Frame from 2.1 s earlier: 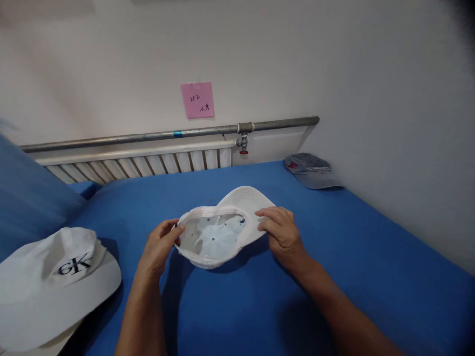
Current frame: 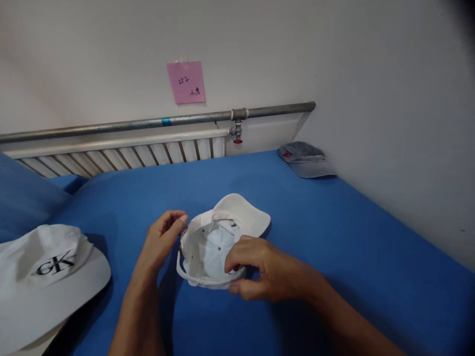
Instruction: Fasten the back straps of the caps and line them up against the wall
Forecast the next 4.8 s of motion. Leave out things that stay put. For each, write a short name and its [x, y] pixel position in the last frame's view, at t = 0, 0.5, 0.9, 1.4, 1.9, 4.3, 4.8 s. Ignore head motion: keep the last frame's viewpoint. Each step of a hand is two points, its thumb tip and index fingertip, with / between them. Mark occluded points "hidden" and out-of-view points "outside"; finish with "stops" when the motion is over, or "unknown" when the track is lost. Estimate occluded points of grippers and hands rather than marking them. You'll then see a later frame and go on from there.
white cap with navy polo logo: [220, 241] [221, 242] [222, 242] [222, 246] [223, 248] [289, 262] [187, 227]
left hand: [188, 214]/[187, 215] [184, 223]/[192, 220] [188, 235]/[199, 239] [182, 239]/[189, 242] [185, 236]/[189, 241] [222, 268]/[225, 255] [167, 210]/[174, 199]
right hand: [233, 289]/[228, 278] [237, 285]/[238, 293] [240, 285]/[242, 293] [246, 292]/[244, 299] [250, 295]/[252, 303] unknown

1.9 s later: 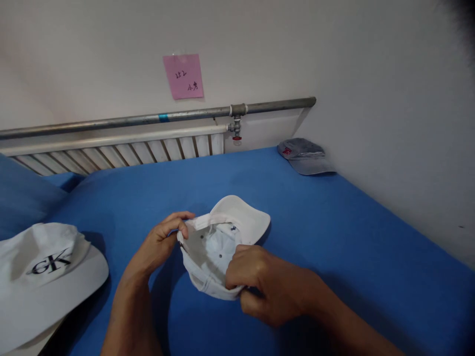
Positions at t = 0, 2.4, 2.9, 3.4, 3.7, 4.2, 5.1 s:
white cap with navy polo logo: [220, 246] [287, 260] [184, 225] [179, 223] [196, 222] [199, 215] [200, 219]
left hand: [182, 234]/[186, 239] [219, 266]/[222, 253] [163, 208]/[171, 197] [151, 210]/[161, 196] [167, 211]/[169, 198] [165, 208]/[163, 191] [157, 209]/[154, 199]

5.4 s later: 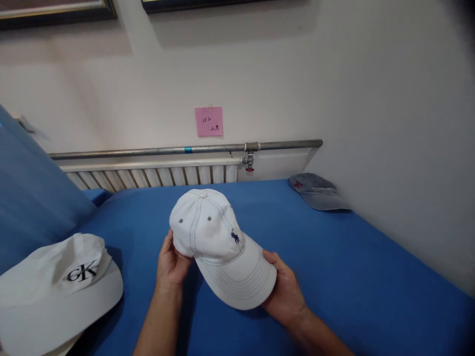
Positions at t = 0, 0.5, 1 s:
left hand: [176, 230]/[177, 222] [170, 230]/[169, 219] [164, 230]/[167, 219]
right hand: [260, 246]/[247, 246] [261, 249]/[257, 255] [260, 250]/[256, 254]

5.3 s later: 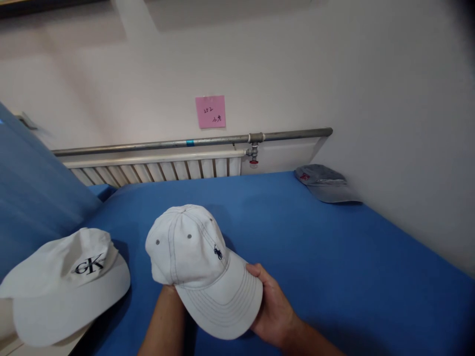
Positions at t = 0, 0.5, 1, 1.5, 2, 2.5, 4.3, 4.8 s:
white cap with navy polo logo: [203, 269] [215, 251] [226, 235] [221, 237] [217, 239] [210, 235] [288, 178] [291, 179]
right hand: [242, 262]/[230, 267] [249, 253]/[239, 256] [255, 245]/[246, 243] [249, 247]/[237, 249] [248, 253]/[240, 252] [249, 257]/[243, 254] [305, 188]/[299, 189] [311, 190]/[306, 190]

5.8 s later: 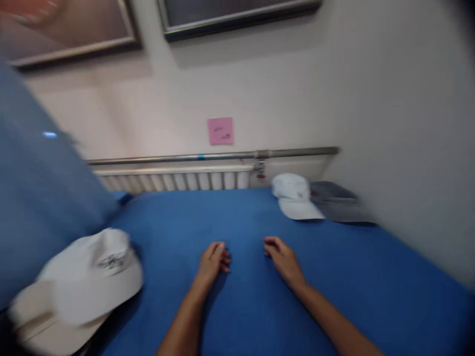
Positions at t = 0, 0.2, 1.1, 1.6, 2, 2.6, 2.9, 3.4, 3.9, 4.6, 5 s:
white cap with black CK logo: [94, 274] [94, 274] [83, 279] [155, 237] [253, 252] [231, 264] [226, 269] [226, 260] [231, 283] [228, 287] [228, 288]
left hand: [225, 244]/[226, 247] [198, 244]/[200, 248] [56, 318]/[39, 325] [148, 261]/[145, 258] [218, 241]/[216, 237] [204, 242]/[210, 236] [223, 274]/[226, 273] [228, 284]/[230, 286] [218, 269]/[214, 273] [234, 280]/[237, 282] [235, 277]/[231, 283]
right hand: [264, 245]/[264, 241] [244, 258]/[241, 256] [248, 259]/[242, 260] [249, 258]/[245, 257] [270, 251]/[263, 246] unknown

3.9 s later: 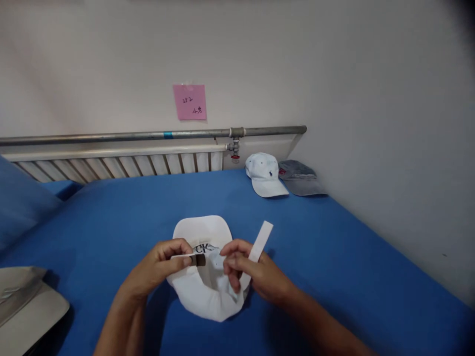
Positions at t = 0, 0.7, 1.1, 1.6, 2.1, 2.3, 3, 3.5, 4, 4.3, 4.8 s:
white cap with black CK logo: [209, 268] [207, 271] [206, 273] [210, 272] [207, 273] [210, 272] [211, 274] stops
left hand: [193, 258]/[189, 262] [211, 267]/[214, 268] [213, 263]/[208, 270] [208, 260]/[210, 264] [211, 263]/[210, 263] [207, 263]/[205, 264] [204, 262]/[201, 263] [206, 263]/[203, 264] [210, 263]/[206, 265] [211, 265]/[206, 265] [213, 273]/[208, 271]
right hand: [230, 260]/[226, 256] [222, 267]/[217, 267] [219, 276]/[212, 269] [226, 251]/[228, 255] [218, 260]/[217, 262] [224, 251]/[227, 253] [221, 266]/[224, 265] [221, 269]/[224, 269] [219, 268]/[221, 271] [222, 271]/[223, 273] [224, 275]/[224, 277]

